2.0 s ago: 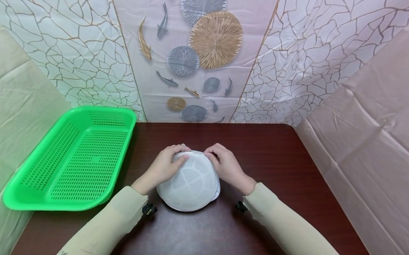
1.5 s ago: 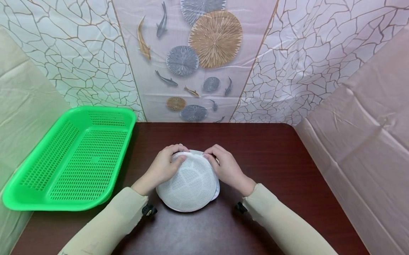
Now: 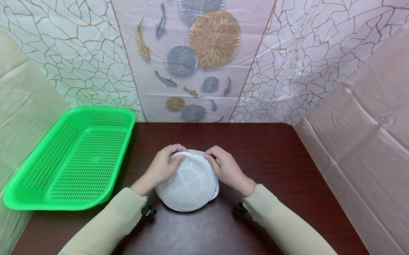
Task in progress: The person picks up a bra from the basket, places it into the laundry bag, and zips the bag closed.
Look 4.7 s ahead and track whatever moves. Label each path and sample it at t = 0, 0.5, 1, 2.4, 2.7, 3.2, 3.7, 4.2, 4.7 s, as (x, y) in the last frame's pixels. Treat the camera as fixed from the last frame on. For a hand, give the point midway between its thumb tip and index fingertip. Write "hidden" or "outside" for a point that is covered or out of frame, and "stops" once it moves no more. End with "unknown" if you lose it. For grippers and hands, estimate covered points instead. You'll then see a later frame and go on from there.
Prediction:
white round mesh laundry bag: (187, 181) (186, 179) (184, 177) (181, 177) (180, 176) (179, 175) stops
left hand: (189, 155) (186, 152) (183, 147) (190, 149) (187, 148) (184, 146) (180, 143) (188, 144) (198, 152)

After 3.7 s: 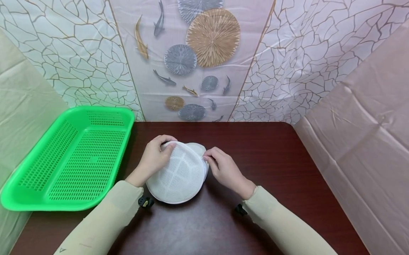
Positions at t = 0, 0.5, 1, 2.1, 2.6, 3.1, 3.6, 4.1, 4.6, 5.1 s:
left hand: (180, 143) (187, 144) (198, 151) (190, 146) (188, 143) (182, 142) (188, 146) (195, 154) (194, 154) (191, 152)

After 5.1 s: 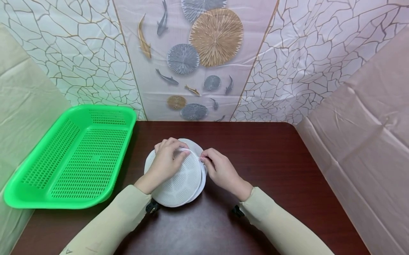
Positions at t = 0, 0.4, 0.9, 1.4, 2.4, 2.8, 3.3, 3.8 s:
left hand: (193, 151) (191, 149) (189, 146) (187, 144) (196, 148) (201, 154) stops

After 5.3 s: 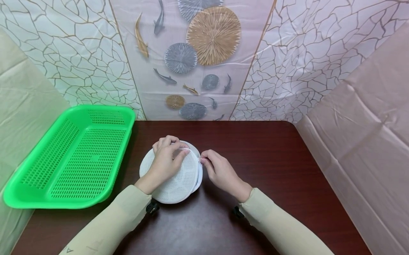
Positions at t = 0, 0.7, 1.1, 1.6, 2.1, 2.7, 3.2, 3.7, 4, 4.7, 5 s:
left hand: (193, 150) (189, 147) (188, 146) (183, 144) (177, 141) (195, 147) (199, 154) (196, 152) (193, 150) (189, 147) (187, 145)

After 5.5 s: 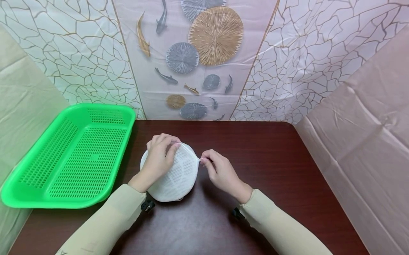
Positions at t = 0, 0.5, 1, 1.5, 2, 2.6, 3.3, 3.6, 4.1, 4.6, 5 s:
left hand: (184, 144) (182, 143) (192, 147) (199, 158) (197, 158) (195, 156) (193, 155) (192, 154) (189, 151) (187, 149) (190, 149)

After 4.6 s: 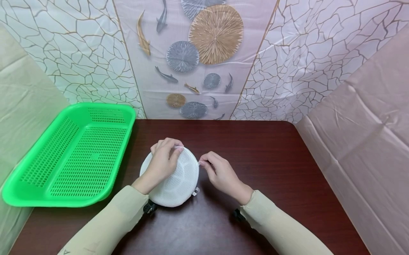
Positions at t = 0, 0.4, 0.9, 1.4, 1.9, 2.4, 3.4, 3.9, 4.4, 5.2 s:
left hand: (187, 148) (191, 148) (197, 157) (196, 156) (194, 155) (193, 153) (186, 146) (185, 144) (182, 142) (176, 138)

